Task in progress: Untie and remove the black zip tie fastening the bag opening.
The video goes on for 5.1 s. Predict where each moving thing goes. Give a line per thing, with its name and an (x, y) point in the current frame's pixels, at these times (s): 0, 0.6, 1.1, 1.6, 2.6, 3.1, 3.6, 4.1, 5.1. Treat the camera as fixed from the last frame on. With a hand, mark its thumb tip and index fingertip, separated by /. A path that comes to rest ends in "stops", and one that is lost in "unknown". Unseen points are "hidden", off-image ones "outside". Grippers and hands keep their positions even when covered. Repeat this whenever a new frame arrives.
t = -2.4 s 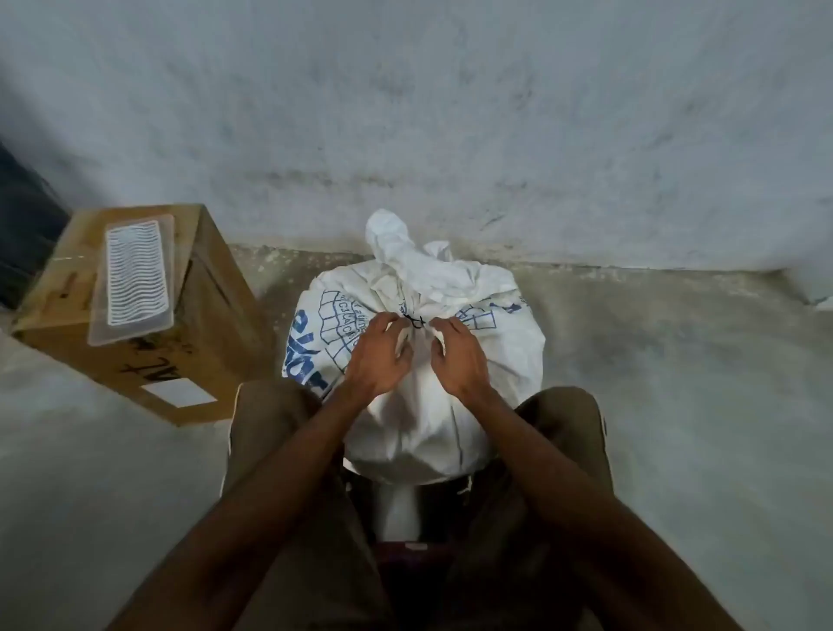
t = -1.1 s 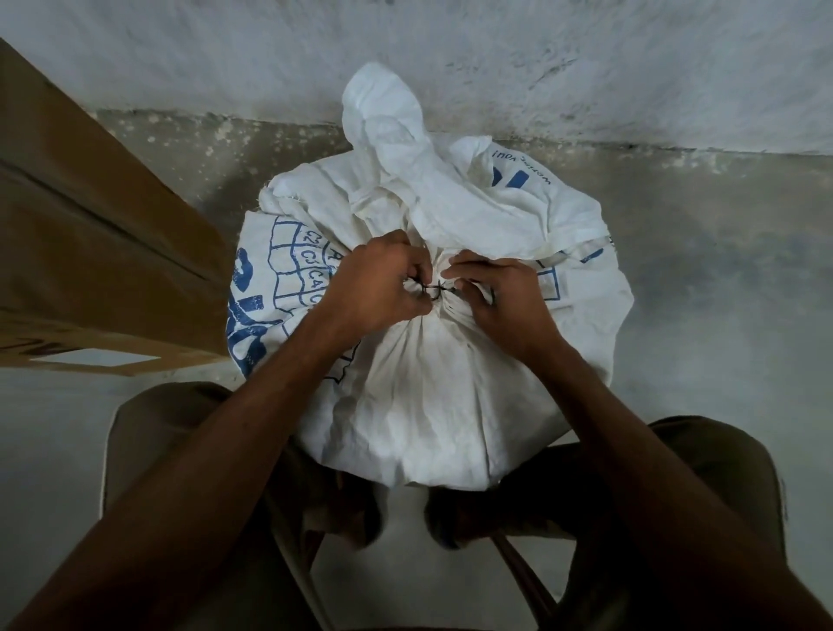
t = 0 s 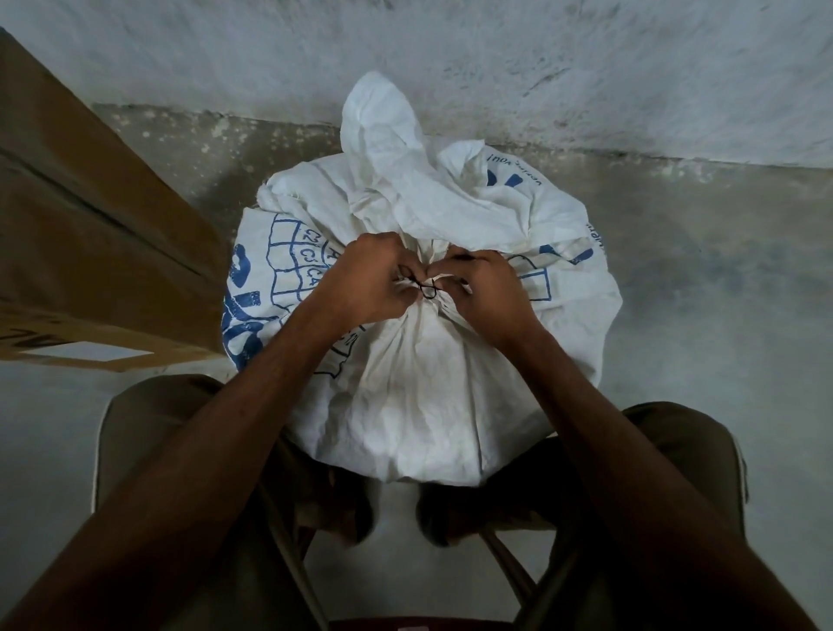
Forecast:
black zip tie: (428, 288) (430, 288) (432, 288) (432, 283) (437, 286) (430, 283) (442, 278) (413, 272) (412, 269)
left hand: (417, 296)/(429, 280) (422, 293)/(428, 281) (416, 296)/(431, 278) (424, 287)/(432, 273) (429, 294)/(425, 284) (419, 283)/(434, 276) (440, 276)/(435, 272) (395, 236)/(397, 247) (401, 281)/(404, 276)
right hand: (444, 282)/(425, 274) (446, 283)/(437, 272) (442, 286)/(441, 280) (459, 286)/(446, 279) (456, 291)/(441, 286) (435, 287)/(445, 296) (453, 268)/(449, 281) (430, 285)/(431, 273) (420, 282)/(424, 296)

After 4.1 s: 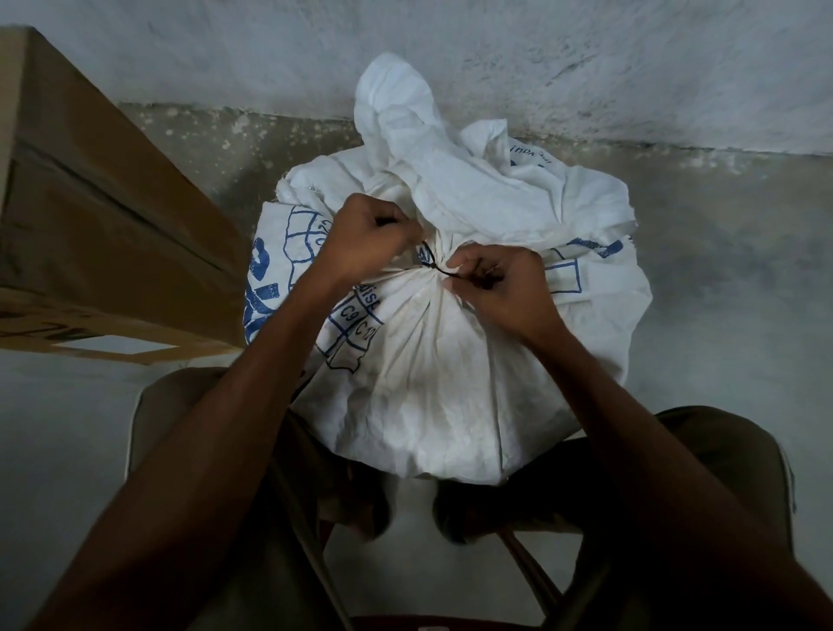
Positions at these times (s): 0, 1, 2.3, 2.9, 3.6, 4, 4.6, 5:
black zip tie: (435, 267) (434, 263) (447, 284) (446, 290) (480, 313) (488, 331) (374, 308) (40, 196)
white woven bag with blue print: (446, 306) (446, 306) (446, 306) (446, 306) (439, 327) (445, 323) stops
left hand: (417, 231)/(418, 241) (422, 276)/(425, 271) (439, 296)/(439, 283) (444, 296)/(454, 278) (412, 310)/(409, 265) (456, 345)/(448, 299) (386, 332)/(397, 334) (32, 199)/(75, 207)
right hand: (451, 281)/(453, 268) (441, 278)/(445, 292) (461, 293)/(458, 288) (451, 291)/(451, 295) (477, 303)/(476, 297) (481, 336)/(482, 325) (419, 278)/(419, 251) (109, 268)/(125, 265)

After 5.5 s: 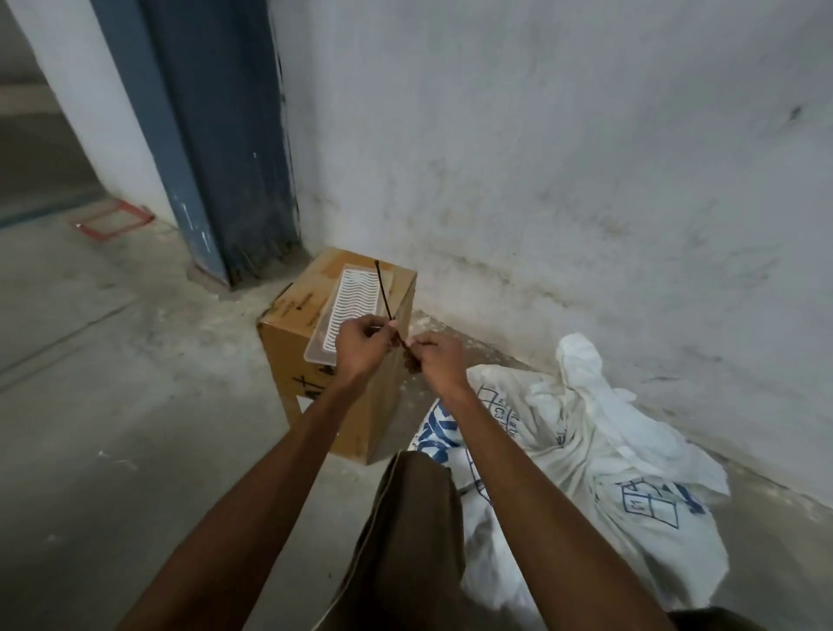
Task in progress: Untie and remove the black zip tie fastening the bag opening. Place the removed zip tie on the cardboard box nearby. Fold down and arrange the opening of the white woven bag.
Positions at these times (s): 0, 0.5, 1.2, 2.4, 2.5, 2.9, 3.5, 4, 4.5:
black zip tie: (392, 321) (349, 303) (344, 318) stops
white woven bag with blue print: (573, 488) (573, 488) (573, 488) (566, 498) (569, 500) (577, 530) (582, 532) (580, 524) (586, 574)
left hand: (393, 326)/(396, 331) (341, 312)/(341, 312) (430, 368)/(433, 357) (551, 446)/(542, 447) (546, 438)/(536, 439) (550, 470)/(544, 468) (587, 477)/(588, 476) (595, 463)/(621, 425) (572, 526)/(568, 507)
right hand: (410, 346)/(404, 348) (375, 322)/(368, 320) (458, 369)/(454, 367) (594, 485)/(595, 492) (602, 490)/(604, 497) (630, 495)/(647, 484) (647, 487)/(668, 460) (631, 476)/(634, 456) (590, 541)/(600, 538)

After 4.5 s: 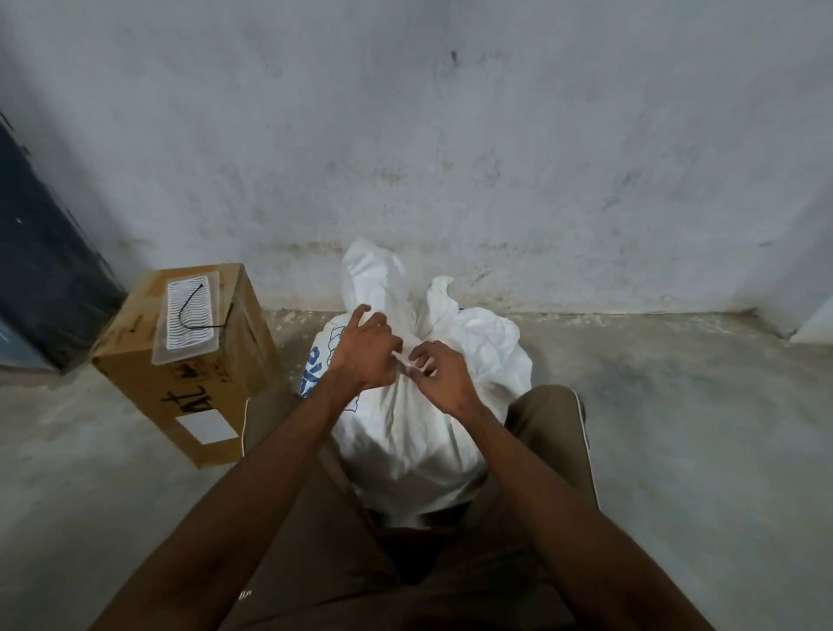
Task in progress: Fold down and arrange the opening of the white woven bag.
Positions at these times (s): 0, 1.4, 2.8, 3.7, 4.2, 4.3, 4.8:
white woven bag with blue print: (416, 390) (407, 380) (402, 366) (412, 372) (407, 370) (408, 365) (403, 354)
left hand: (390, 363)/(389, 356) (401, 363)/(391, 373) (323, 304)/(304, 278) (374, 288)/(354, 295) (379, 290)/(372, 289) (372, 280)/(366, 271) (340, 219)/(329, 233)
right hand: (407, 367)/(412, 362) (425, 360)/(427, 355) (489, 298)/(485, 284) (456, 273)/(468, 245) (452, 265)/(459, 266) (460, 260)/(464, 260) (455, 218)/(469, 222)

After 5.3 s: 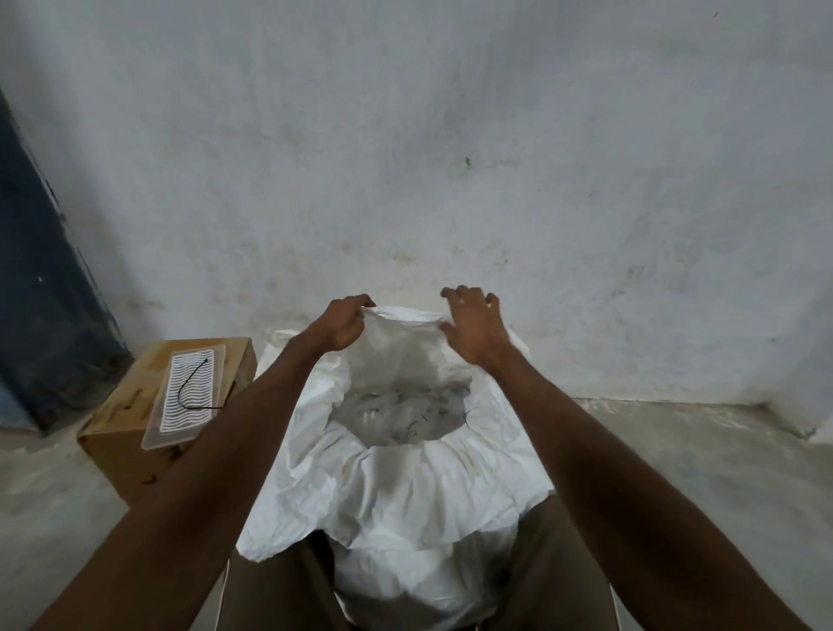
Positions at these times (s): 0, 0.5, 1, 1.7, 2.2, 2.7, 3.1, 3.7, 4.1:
left hand: (352, 318)/(367, 316) (394, 330)/(396, 328) (414, 312)/(402, 325) (417, 353)/(412, 347) (411, 338)/(403, 355) (446, 352)/(443, 355) (444, 345)/(429, 358) (471, 389)/(471, 368) (453, 382)/(459, 368)
right hand: (445, 323)/(449, 296) (426, 327)/(423, 340) (430, 320)/(431, 331) (448, 340)/(445, 351) (461, 350)/(469, 361) (452, 375)/(467, 372) (489, 388)/(489, 387) (488, 381)/(504, 382) (497, 402)/(501, 396)

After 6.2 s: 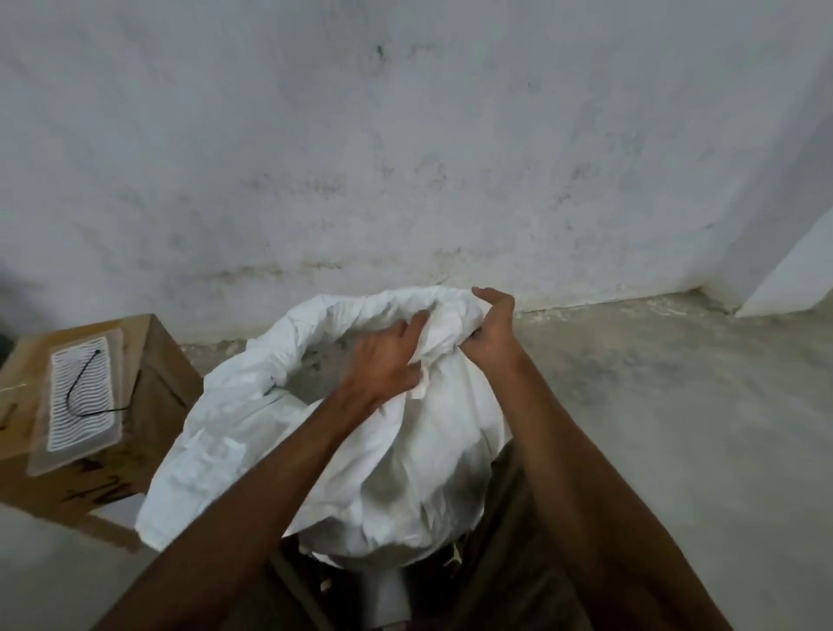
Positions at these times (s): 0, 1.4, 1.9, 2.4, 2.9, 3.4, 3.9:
left hand: (415, 361)/(418, 311) (394, 388)/(388, 344) (368, 361)/(381, 369) (329, 417)/(340, 365) (324, 399)/(328, 376) (329, 410)/(336, 412) (314, 418)/(314, 412)
right hand: (468, 288)/(453, 301) (433, 361)/(432, 351) (415, 395)/(414, 368) (417, 382)/(415, 357) (374, 383)/(368, 370) (365, 430)/(361, 396) (366, 431)/(357, 402)

